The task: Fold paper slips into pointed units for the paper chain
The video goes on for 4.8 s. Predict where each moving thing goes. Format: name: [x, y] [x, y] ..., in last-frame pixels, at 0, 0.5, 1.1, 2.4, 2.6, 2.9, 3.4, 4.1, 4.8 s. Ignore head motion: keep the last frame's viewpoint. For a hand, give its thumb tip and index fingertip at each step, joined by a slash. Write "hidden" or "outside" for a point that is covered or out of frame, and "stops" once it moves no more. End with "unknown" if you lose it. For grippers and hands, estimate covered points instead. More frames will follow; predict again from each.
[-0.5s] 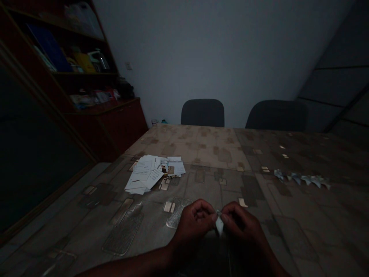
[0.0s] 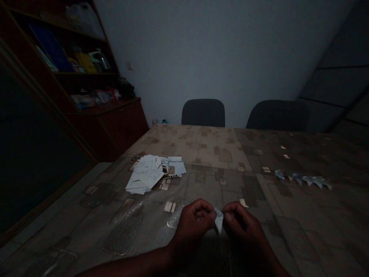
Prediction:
folded white paper unit: [219, 221] [220, 223] [219, 223] [219, 225] [218, 225] [219, 223] [219, 223] [220, 231] [217, 220]
left hand: [218, 215]/[213, 216] [219, 220]/[217, 221] [218, 220]/[218, 221] [215, 216]/[214, 216] [215, 213]/[211, 217] [215, 213]/[213, 213] [215, 217]/[214, 218] [217, 226]/[214, 224] [216, 222]/[214, 216]
right hand: [224, 214]/[224, 219] [222, 217]/[221, 220] [221, 219]/[221, 216] [223, 221]/[222, 216] [223, 221]/[222, 217] [224, 219]/[223, 215] [224, 219]/[221, 217] [220, 221]/[221, 228] [224, 217]/[223, 221]

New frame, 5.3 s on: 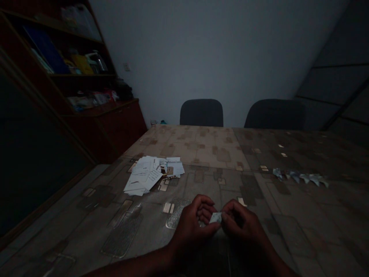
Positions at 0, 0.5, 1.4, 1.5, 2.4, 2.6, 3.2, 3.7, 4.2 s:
left hand: [217, 225]/[213, 207] [212, 219]/[212, 203] [213, 219]/[210, 204] [214, 218]/[210, 204] [217, 226]/[215, 210] [222, 226]/[214, 206] [220, 227]/[214, 206] [217, 228]/[217, 207] [222, 232]/[218, 209]
right hand: [223, 214]/[225, 221] [219, 221]/[220, 221] [220, 217]/[221, 215] [219, 218]/[222, 221] [220, 218]/[225, 221] [220, 215]/[227, 219] [220, 217]/[221, 220] [220, 214]/[226, 222] [223, 211]/[227, 219]

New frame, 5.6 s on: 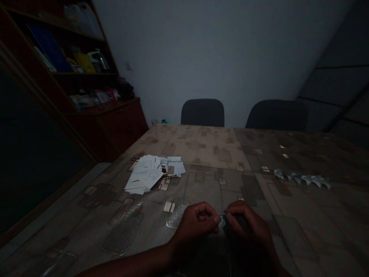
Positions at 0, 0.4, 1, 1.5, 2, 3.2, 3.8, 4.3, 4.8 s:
folded white paper unit: [222, 220] [219, 221] [220, 219] [221, 220] [222, 219] [223, 212] stops
right hand: [228, 216]/[228, 221] [225, 217]/[223, 222] [224, 215]/[222, 221] [223, 214]/[222, 222] [223, 213]/[228, 222] [225, 211]/[228, 218] [226, 208]/[228, 218] [224, 212]/[225, 219] [224, 211]/[226, 220]

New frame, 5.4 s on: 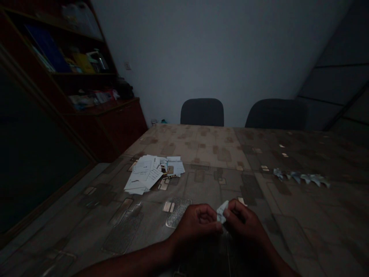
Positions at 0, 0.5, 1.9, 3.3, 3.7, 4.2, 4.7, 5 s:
left hand: [226, 225]/[215, 224] [224, 224]/[215, 210] [220, 221]/[215, 215] [157, 178]/[154, 164] [162, 179]/[163, 166] [174, 173]/[174, 169] unknown
right hand: [222, 211]/[229, 219] [222, 212]/[224, 220] [220, 214]/[220, 221] [257, 194]/[252, 186] [215, 200]/[206, 198] [219, 194]/[212, 193] [217, 196]/[211, 198] [217, 196]/[211, 198]

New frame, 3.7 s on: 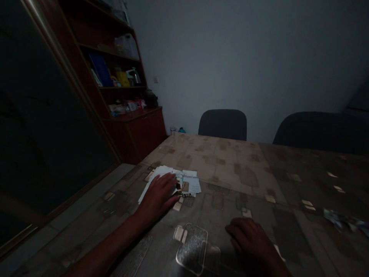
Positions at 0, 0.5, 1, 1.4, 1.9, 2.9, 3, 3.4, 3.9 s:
white paper slip with dark printed side: [192, 185] [192, 185] [192, 182] [193, 180] [180, 180] [238, 267] outside [241, 267] [240, 265]
left hand: [176, 196]/[179, 182] [190, 191]/[190, 186] unknown
right hand: [237, 237]/[226, 232] [244, 233]/[235, 229] [241, 234]/[233, 234] [241, 234]/[234, 236] [241, 235]/[233, 236] [251, 246]/[246, 257] [258, 258]/[255, 273] outside [255, 272]/[255, 276]

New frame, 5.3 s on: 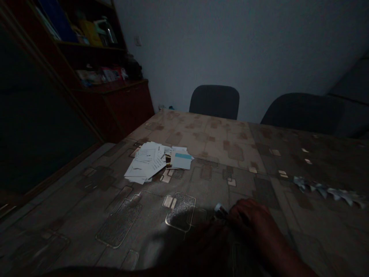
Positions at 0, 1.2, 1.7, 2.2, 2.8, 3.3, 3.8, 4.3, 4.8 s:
left hand: [223, 263]/[228, 247] [224, 261]/[228, 243] [221, 261]/[226, 241] [222, 259]/[228, 242] [223, 256]/[228, 241] [222, 257]/[227, 241] [224, 256]/[226, 240] [202, 210]/[208, 204] [220, 217]/[217, 215]
right hand: [228, 214]/[235, 226] [225, 208]/[229, 216] [226, 209]/[228, 216] [226, 208]/[230, 216] [235, 204]/[233, 210] [242, 220]/[237, 222] [226, 213]/[228, 217] [226, 211]/[230, 220] [225, 216]/[227, 219]

